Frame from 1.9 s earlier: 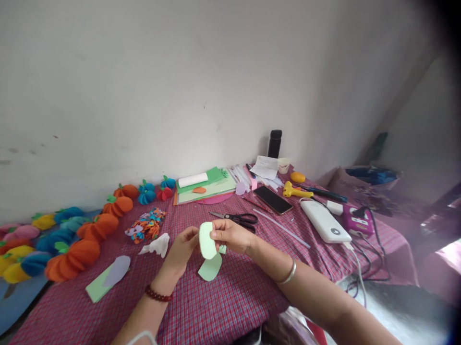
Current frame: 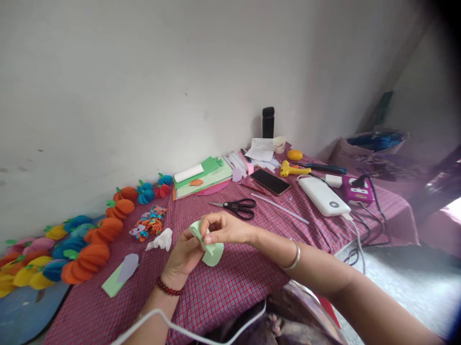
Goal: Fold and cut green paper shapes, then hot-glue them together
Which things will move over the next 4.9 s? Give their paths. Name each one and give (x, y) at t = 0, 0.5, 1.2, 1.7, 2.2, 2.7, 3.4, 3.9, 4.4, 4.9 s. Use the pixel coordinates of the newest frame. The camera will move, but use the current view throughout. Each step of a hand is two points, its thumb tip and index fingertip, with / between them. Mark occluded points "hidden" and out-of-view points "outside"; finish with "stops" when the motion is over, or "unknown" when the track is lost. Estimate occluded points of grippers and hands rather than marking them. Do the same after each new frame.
left hand: (200, 239)/(201, 233) (200, 239)/(201, 232) (200, 234)/(203, 223) (201, 238)/(203, 230) (201, 238)/(203, 231) (200, 233)/(201, 224) (200, 239)/(203, 232) stops
right hand: (205, 244)/(205, 238) (205, 242)/(204, 239) (202, 228)/(200, 216) (202, 237)/(206, 236) (203, 232)/(207, 235) (202, 226)/(200, 215) (202, 240)/(205, 236) (202, 238)/(205, 237) (202, 233)/(206, 237) (202, 236)/(202, 236)

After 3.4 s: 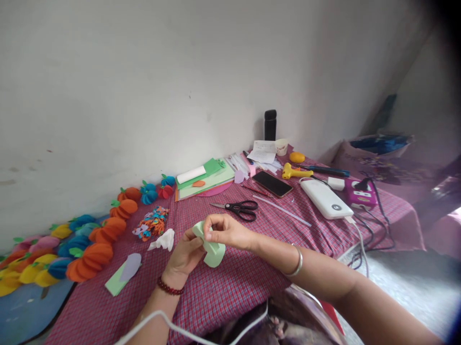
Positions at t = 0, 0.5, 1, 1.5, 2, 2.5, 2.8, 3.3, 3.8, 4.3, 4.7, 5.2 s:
stack of light green paper cutouts: (202, 235) (203, 235) (204, 238) (204, 238) (203, 237) (205, 234) (203, 226) (201, 223) (215, 237) (236, 230) (219, 222) (223, 229)
left hand: (203, 239)/(205, 232) (202, 240)/(205, 232) (203, 243)/(204, 235) (203, 241)/(205, 235) (204, 241)/(206, 236) (203, 239)/(206, 233) (205, 231)/(205, 225) (204, 228)/(204, 226) (217, 237)/(216, 240) (211, 247)/(209, 249) (220, 251)/(221, 242) (214, 255)/(207, 251)
right hand: (205, 239)/(207, 236) (205, 238)/(207, 237) (205, 233)/(209, 237) (205, 236)/(204, 236) (205, 242)/(209, 238) (204, 233)/(202, 226) (203, 228)/(206, 225) (208, 222)/(210, 225) (219, 238)/(221, 238) (244, 233)/(245, 234) (225, 227)/(223, 227) (231, 233)/(228, 231)

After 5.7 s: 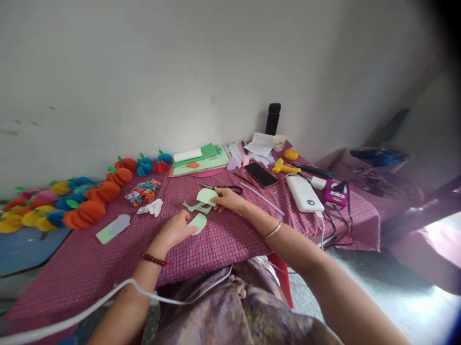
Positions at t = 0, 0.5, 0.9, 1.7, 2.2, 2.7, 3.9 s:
stack of light green paper cutouts: (207, 196) (207, 198) (206, 197) (194, 187) (185, 181) (189, 186) (191, 186)
light green rounded paper cutout: (198, 223) (198, 223) (200, 223) (184, 191) hidden hidden hidden
left hand: (195, 227)/(190, 221) (194, 228)/(189, 224) (197, 228)/(194, 229) (188, 194)/(189, 196) (183, 184)/(184, 180) (186, 189)/(186, 184) (190, 190)/(190, 185)
right hand: (211, 201)/(210, 201) (211, 202)/(211, 201) (211, 201)/(211, 200) (200, 187)/(196, 181) (200, 186)/(200, 182) (201, 183)/(200, 187) (198, 186)/(199, 191)

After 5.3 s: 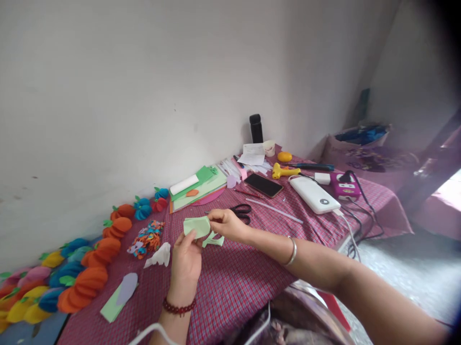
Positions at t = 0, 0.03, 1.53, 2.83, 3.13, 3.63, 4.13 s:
stack of light green paper cutouts: (197, 227) (197, 227) (210, 235) (211, 219) (204, 226) (203, 229) (183, 192)
left hand: (196, 229)/(194, 225) (196, 229)/(194, 225) (208, 236)/(208, 240) (183, 225)/(181, 221) (206, 229)/(206, 226) (204, 227)/(204, 228) (188, 192)/(188, 190)
right hand: (207, 225)/(205, 229) (208, 226)/(205, 229) (205, 223)/(209, 226) (209, 215)/(214, 219) (206, 226)/(211, 227) (206, 231)/(212, 228) (209, 225)/(208, 222)

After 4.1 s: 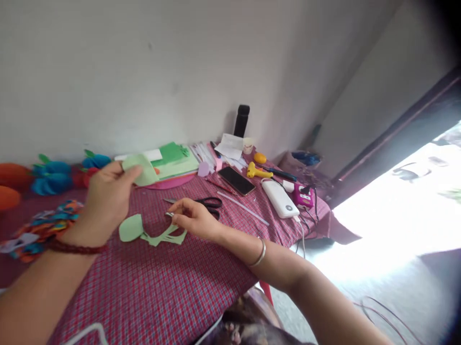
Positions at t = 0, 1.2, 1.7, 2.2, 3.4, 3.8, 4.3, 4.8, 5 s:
stack of light green paper cutouts: (140, 170) hidden (151, 242) (148, 245) (173, 226) (191, 212) (184, 218) (171, 228) (167, 230)
right hand: (171, 221)/(169, 216) (226, 248)/(222, 257) (217, 228)/(216, 238) (150, 246)/(157, 244) (175, 230)/(184, 225) (198, 211)/(200, 211) (187, 222)/(194, 218) (176, 235)/(183, 233) (169, 235)/(174, 234)

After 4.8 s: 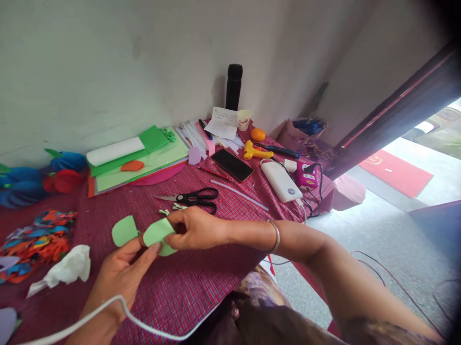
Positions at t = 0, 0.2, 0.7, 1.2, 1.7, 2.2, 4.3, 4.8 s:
stack of light green paper cutouts: (161, 236) (155, 239) (152, 262) (156, 269) (162, 256) (156, 247) hidden hidden
yellow hot glue gun: (255, 152) (255, 152) (255, 152) (255, 152) (255, 152) (255, 152) (250, 148) (278, 134)
left hand: (161, 247)/(160, 232) (158, 247)/(156, 232) (153, 263)/(158, 252) (159, 267)/(163, 258) (159, 262)/(160, 250) (155, 254)/(155, 242) unknown
right hand: (167, 243)/(174, 240) (159, 245)/(165, 242) (160, 268)/(165, 257) (162, 282)/(166, 265) (157, 262)/(166, 255) (161, 258)/(163, 248) (257, 156)/(253, 147) (287, 142)/(286, 138)

